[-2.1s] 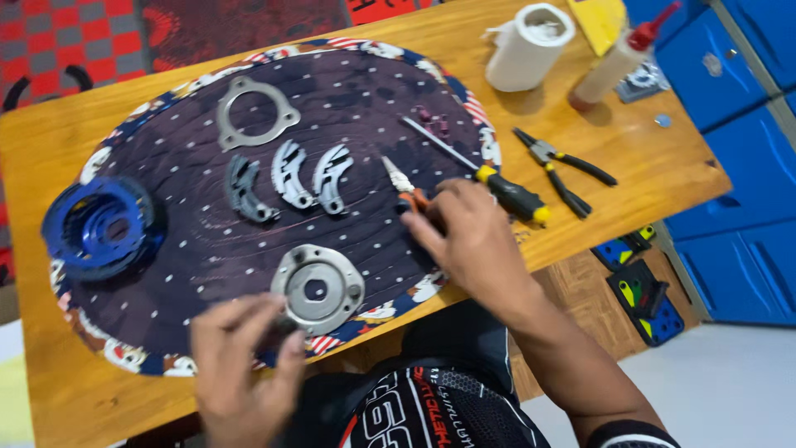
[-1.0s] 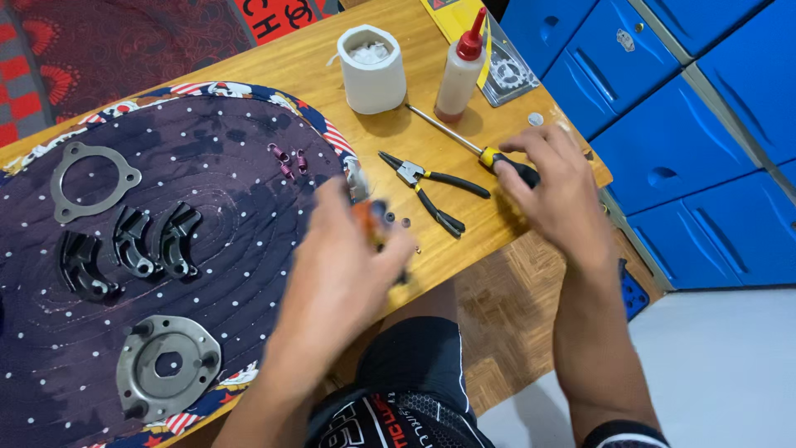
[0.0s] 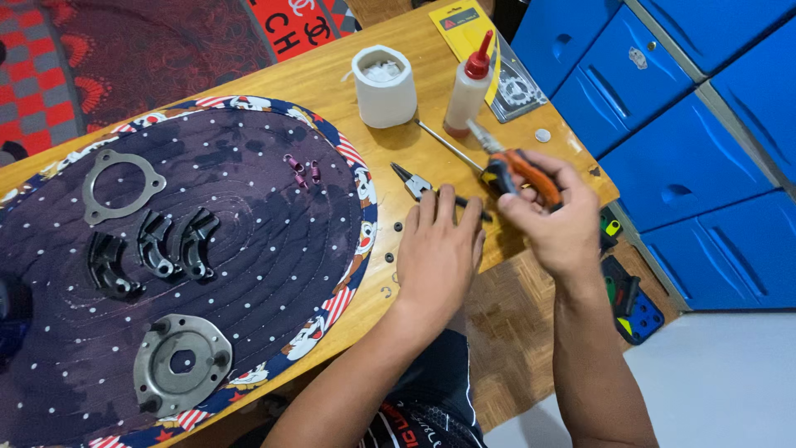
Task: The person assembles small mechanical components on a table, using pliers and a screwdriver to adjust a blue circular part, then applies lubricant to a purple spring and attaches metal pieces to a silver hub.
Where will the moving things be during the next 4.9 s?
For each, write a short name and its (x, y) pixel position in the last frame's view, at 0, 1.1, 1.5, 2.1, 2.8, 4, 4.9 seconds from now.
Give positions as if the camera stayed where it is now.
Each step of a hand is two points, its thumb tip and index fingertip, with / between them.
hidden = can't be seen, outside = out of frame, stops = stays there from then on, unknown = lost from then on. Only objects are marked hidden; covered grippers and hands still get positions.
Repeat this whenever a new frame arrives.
orange and black pliers: (512, 169) (450, 160) (459, 167) stops
black snap ring pliers: (423, 190) (436, 207) stops
silver clutch plate with pins and purple back: (183, 362) (183, 362) (183, 362) (183, 363) (198, 362) (181, 379) (181, 384)
small black rubber damper: (413, 233) (413, 233) (413, 233) (413, 233) (409, 236) (277, 339) (240, 383)
left hand: (482, 235)/(472, 200) (448, 329)/(452, 285) (229, 406)/(170, 353) (230, 391)/(149, 335) (237, 394)/(166, 335) (238, 421)/(139, 356) (234, 423)/(148, 363)
right hand: (504, 196)/(523, 155) (449, 199)/(454, 156) (441, 234)/(439, 214) (409, 257)/(413, 245) (420, 241)/(412, 228) (284, 329)/(277, 355) (254, 394)/(233, 374)

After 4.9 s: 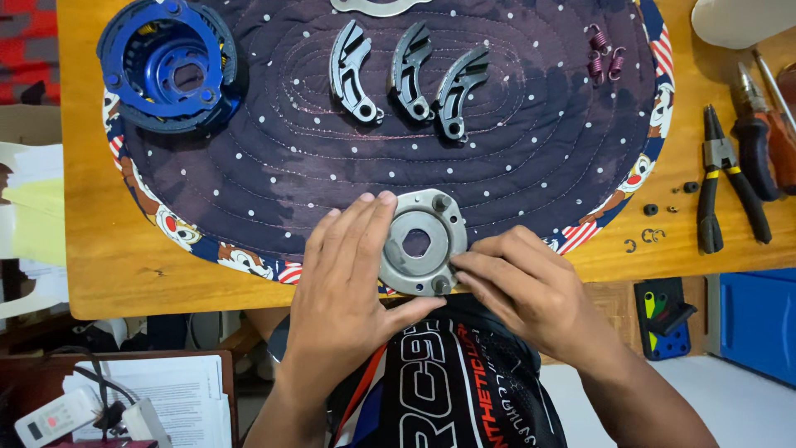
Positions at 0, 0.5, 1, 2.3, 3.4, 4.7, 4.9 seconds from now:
silver clutch plate with pins and purple back: (417, 243) (421, 243) (420, 242) (423, 228) (428, 223) stops
small black rubber damper: (690, 187) (690, 187) (690, 187) (690, 187) (711, 200) (473, 225) (474, 225)
left hand: (441, 305)/(387, 200) (451, 302)/(384, 198) (453, 300)/(393, 199) (419, 314)/(415, 184) (464, 273)/(404, 181) (464, 276)/(410, 177) (466, 276)/(409, 174)
right hand: (462, 282)/(458, 254) (468, 284)/(463, 255) (483, 290)/(471, 255) (511, 229)/(536, 183) (740, 209)/(724, 187) (493, 253)/(480, 221) (503, 267)/(475, 223)

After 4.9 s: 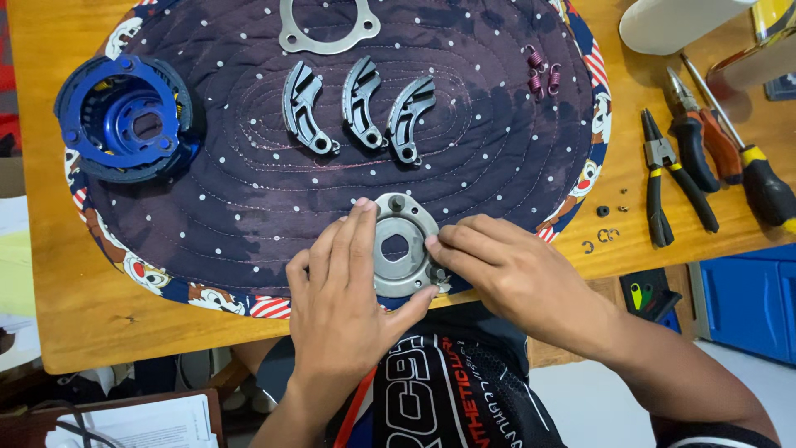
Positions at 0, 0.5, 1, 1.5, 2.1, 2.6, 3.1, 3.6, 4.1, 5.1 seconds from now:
silver clutch plate with pins and purple back: (396, 246) (392, 253) (390, 259) (406, 254) (409, 258) (406, 257) (406, 255) (408, 256) (412, 259) (408, 268)
small black rubber damper: hidden (385, 207) hidden hidden hidden hidden hidden hidden hidden (391, 228)
small black rubber damper: (602, 210) (602, 210) (602, 210) (589, 220) (572, 233) (515, 256) (443, 272) (443, 273) (447, 273) (456, 275)
left hand: (432, 294)/(367, 206) (436, 306)/(353, 220) (404, 324)/(351, 229) (404, 327)/(362, 252) (435, 320)/(366, 218) (429, 319)/(373, 215) (436, 311)/(384, 214) (437, 310)/(388, 216) (440, 311)/(388, 220) (405, 333)/(354, 237)
right hand: (466, 282)/(434, 244) (474, 276)/(456, 240) (421, 318)/(437, 242) (600, 212)/(618, 189) (586, 233)/(574, 220) (531, 245)/(505, 238) (452, 280)/(454, 261) (452, 287)/(450, 266) (466, 307)/(451, 273) (436, 325)/(443, 217)

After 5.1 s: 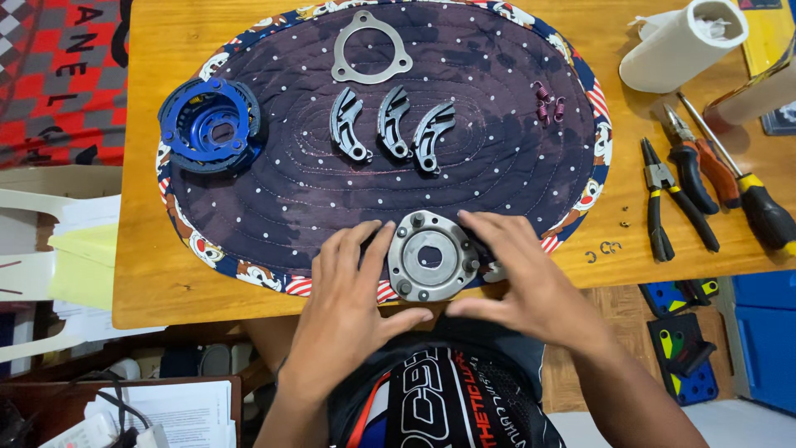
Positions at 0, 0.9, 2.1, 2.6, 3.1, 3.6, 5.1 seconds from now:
silver clutch plate with pins and purple back: (430, 256) (433, 256) (419, 231) (382, 236) (384, 234) (380, 215) (373, 208)
lubricant bottle with red nozzle: (755, 97) (755, 97) (795, 80) (599, 156) (547, 112) (526, 95) (459, 55)
left hand: (425, 316)/(386, 225) (404, 237)/(388, 235) (400, 237)/(408, 203) (381, 272)/(374, 211) (396, 280)/(378, 209) (396, 259)/(371, 189) (387, 256)/(365, 187)
right hand: (453, 309)/(463, 212) (461, 239)/(464, 244) (750, 97)/outside (598, 185)/(603, 133) (586, 127)/(562, 107) (570, 72)/(520, 86) (468, 25)/(453, 28)

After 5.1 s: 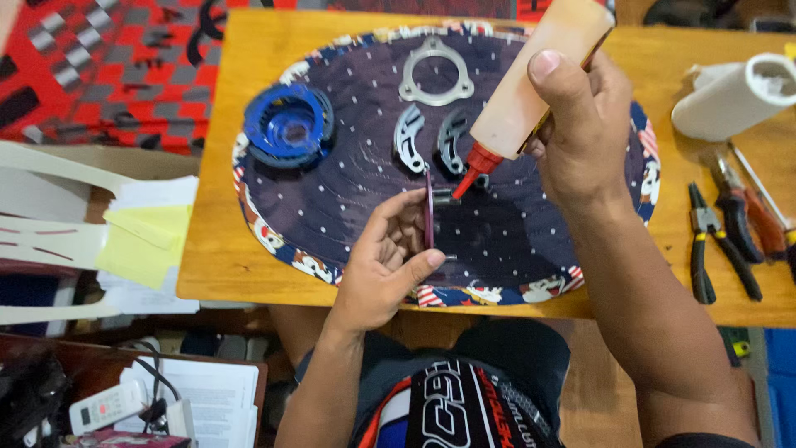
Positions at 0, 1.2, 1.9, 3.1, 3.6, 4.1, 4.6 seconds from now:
silver clutch plate with pins and purple back: (429, 214) (387, 214) (392, 215) (394, 213) (394, 213) (400, 222) (411, 239)
lubricant bottle with red nozzle: (535, 85) (458, 47) (450, 63) (446, 66) (450, 60) (465, 82) (486, 70)
left hand: (439, 258)/(424, 194) (408, 261)/(380, 190) (410, 257)/(386, 192) (411, 256)/(389, 192) (413, 257)/(391, 192) (419, 278)/(394, 209) (426, 303)/(407, 231)
right hand: (551, 61)/(530, 63) (462, 9)/(456, 10) (443, 30)/(440, 18) (429, 46)/(434, 14) (438, 30)/(440, 17) (486, 33)/(469, 73) (483, 49)/(487, 32)

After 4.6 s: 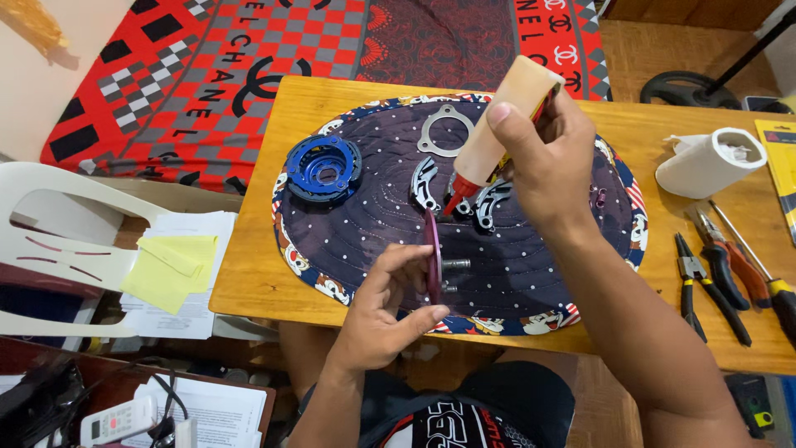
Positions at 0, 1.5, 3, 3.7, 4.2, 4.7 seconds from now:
silver clutch plate with pins and purple back: (434, 259) (429, 259) (425, 237) stops
lubricant bottle with red nozzle: (502, 124) (482, 151) (501, 175) (500, 177) (503, 173) (508, 169)
left hand: (445, 317)/(431, 252) (441, 320)/(425, 253) (439, 302)/(414, 227) (441, 305)/(415, 229) (438, 307)/(412, 231) (436, 310)/(410, 234)
right hand: (501, 109)/(503, 96) (493, 118)/(477, 145) (501, 159)/(496, 159) (500, 158)/(494, 151) (505, 156)/(497, 152) (521, 149)/(505, 152)

